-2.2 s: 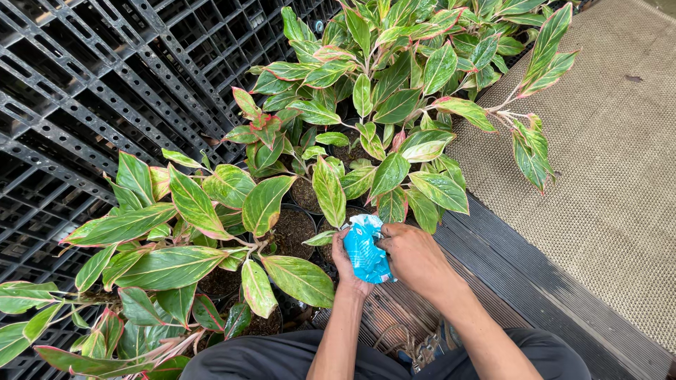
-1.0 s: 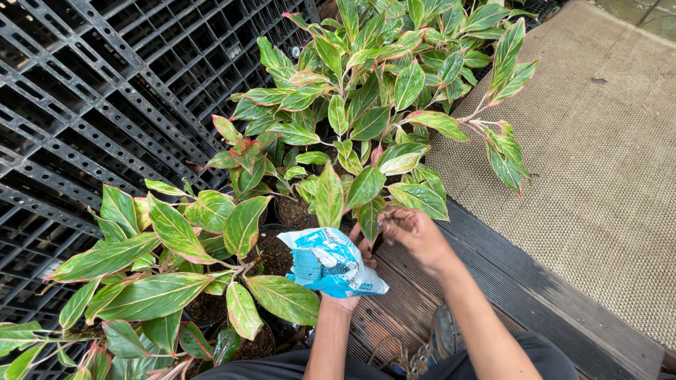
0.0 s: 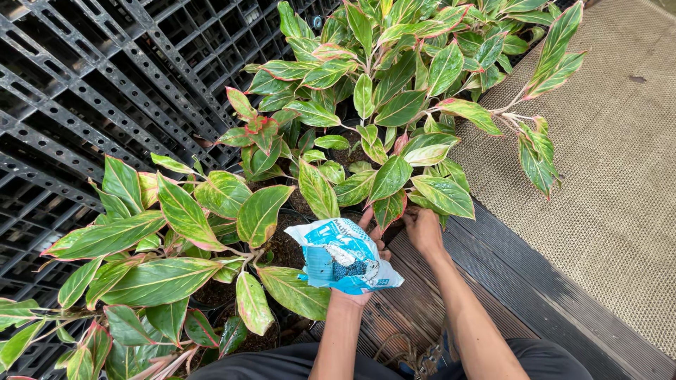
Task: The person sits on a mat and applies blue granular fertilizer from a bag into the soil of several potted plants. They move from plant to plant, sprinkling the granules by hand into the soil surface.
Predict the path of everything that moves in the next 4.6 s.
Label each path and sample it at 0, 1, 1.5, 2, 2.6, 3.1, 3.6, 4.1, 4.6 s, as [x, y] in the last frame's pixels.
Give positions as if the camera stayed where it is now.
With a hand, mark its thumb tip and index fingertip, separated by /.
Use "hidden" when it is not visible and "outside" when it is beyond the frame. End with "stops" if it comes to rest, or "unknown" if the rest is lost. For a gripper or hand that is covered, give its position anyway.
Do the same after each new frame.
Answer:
blue and white fertilizer bag: [341, 258] [345, 257] [344, 257] [346, 258] [345, 257] [347, 257] [348, 259] [297, 270] [282, 233]
left hand: [349, 230]/[369, 211] [349, 230]/[371, 211] [346, 229]/[370, 210] [347, 231]/[370, 212] [341, 232]/[370, 212] [339, 233]/[370, 213] [337, 238]/[370, 228] [264, 255]/[285, 244] [236, 242]/[262, 223]
right hand: [403, 215]/[403, 210] [401, 228]/[397, 207] [404, 234]/[395, 217] [402, 230]/[395, 208] [400, 232]/[395, 215] [399, 233]/[392, 220] [400, 237]/[392, 220] [402, 265]/[390, 252] [356, 236]/[342, 225]

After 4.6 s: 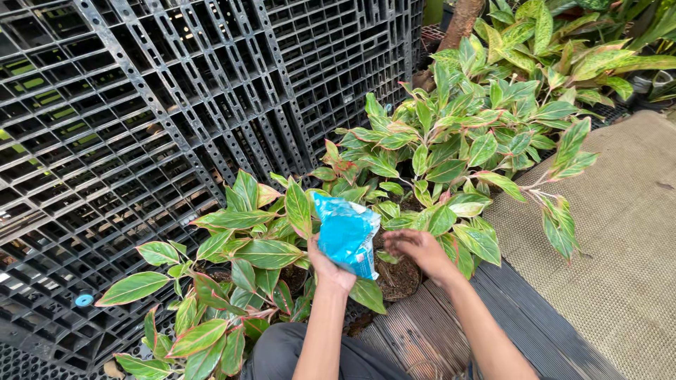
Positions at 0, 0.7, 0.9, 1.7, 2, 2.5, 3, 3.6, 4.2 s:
blue and white fertilizer bag: [345, 235] [323, 243] [321, 243] [363, 265] [409, 271] [455, 215] [515, 147] [519, 116] [490, 104]
left hand: [314, 236]/[333, 226] [292, 242]/[313, 219] [291, 242]/[312, 221] [330, 255]/[353, 247] [371, 261]/[400, 255] [424, 204]/[455, 196] [487, 135]/[514, 128] [502, 111]/[517, 106] [475, 95]/[487, 91]
right hand: [397, 245]/[387, 238] [383, 246]/[372, 241] [384, 241]/[376, 238] [421, 257]/[410, 247] [477, 277]/[462, 266] [524, 224]/[509, 217] [574, 145]/[560, 145] [595, 82]/[578, 86] [534, 76]/[521, 82]

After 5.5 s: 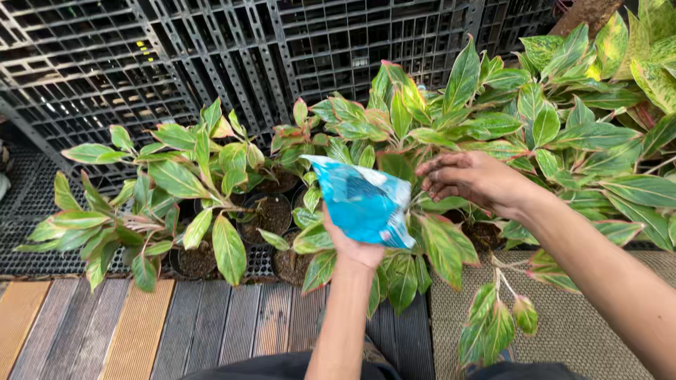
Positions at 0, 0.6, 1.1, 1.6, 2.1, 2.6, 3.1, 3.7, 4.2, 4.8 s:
blue and white fertilizer bag: [362, 203] [339, 207] [346, 210] [347, 179] [352, 176] [346, 201] [340, 202] [339, 205] [336, 201] [346, 217]
left hand: [326, 192]/[355, 176] [306, 223]/[333, 194] [307, 225]/[336, 197] [310, 204]/[336, 174] [312, 191]/[336, 174] [310, 212]/[330, 199] [307, 210]/[325, 196] [302, 211]/[318, 200] [299, 211]/[314, 202] [308, 209]/[324, 203]
right hand: [435, 178]/[420, 175] [411, 196]/[398, 191] [433, 193]/[416, 184] [414, 228]/[409, 219] [392, 265]/[386, 258] [384, 277]/[370, 266] [392, 274]/[392, 273] [386, 266]/[371, 258] [386, 272]/[370, 261] [368, 211]/[363, 204]

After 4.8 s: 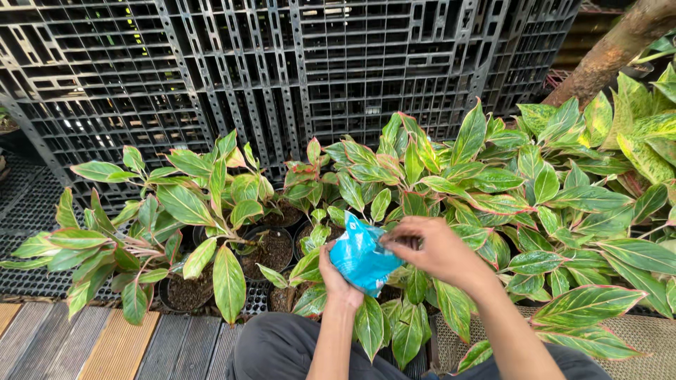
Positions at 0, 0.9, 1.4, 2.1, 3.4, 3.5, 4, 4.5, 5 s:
blue and white fertilizer bag: [362, 255] [364, 253] [351, 247] [366, 253] [661, 152] outside outside hidden hidden
left hand: [326, 244]/[342, 240] [323, 246]/[340, 240] [312, 245]/[327, 238] [325, 248]/[346, 239] [602, 138]/[640, 132] [656, 149]/outside outside unknown
right hand: [392, 252]/[387, 244] [401, 246]/[397, 241] [398, 298]/[398, 296] [365, 307]/[362, 290] outside/[668, 209] outside unknown

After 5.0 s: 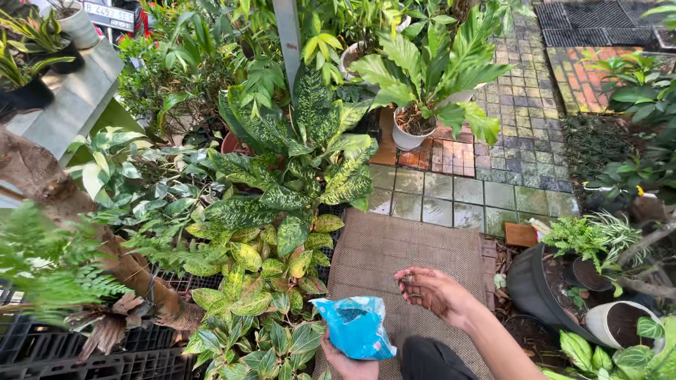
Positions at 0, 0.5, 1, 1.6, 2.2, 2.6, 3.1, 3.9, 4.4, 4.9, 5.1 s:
blue and white fertilizer bag: [355, 326] [363, 310] [373, 351] [297, 349] [289, 355] [291, 360] [285, 361] [312, 349] [316, 343] [317, 367] [312, 379]
left hand: [324, 332]/[336, 314] [342, 313]/[352, 301] [354, 356]/[356, 336] [282, 370]/[283, 352] [283, 377]/[277, 366] outside/[281, 369] outside/[276, 368] [310, 375]/[305, 357] [317, 374]/[311, 357] outside/[310, 379] outside
right hand: [411, 277]/[399, 279] [395, 236]/[389, 242] [357, 264]/[353, 271] [292, 318]/[290, 324] [289, 329]/[287, 334] [287, 335]/[286, 341] [289, 330]/[292, 334] [331, 331]/[333, 335] [341, 325]/[341, 328] [338, 352]/[334, 355] [342, 364]/[333, 369]

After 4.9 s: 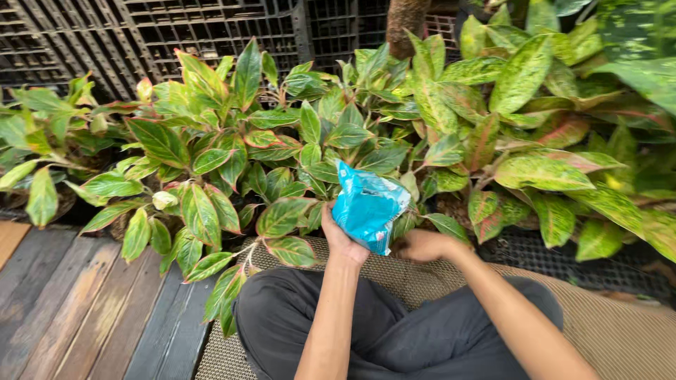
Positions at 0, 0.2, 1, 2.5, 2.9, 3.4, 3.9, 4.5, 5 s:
blue and white fertilizer bag: [368, 207] [352, 204] [340, 208] [330, 202] [326, 204] [328, 203] [331, 200] [351, 207] [366, 216]
left hand: [329, 202]/[349, 196] [313, 198]/[336, 192] [309, 210]/[327, 198] [298, 208]/[316, 195] [297, 212]/[313, 197] [302, 210]/[313, 195] [302, 208]/[316, 194] [318, 198]/[331, 191] [342, 196]/[358, 194]
right hand: [399, 257]/[394, 253] [383, 269]/[375, 257] [366, 261]/[369, 250] [367, 257]/[362, 236] [362, 249]/[362, 233] [365, 253]/[357, 229] [358, 231]/[357, 212] [387, 235]/[386, 236] [401, 226]/[392, 217]

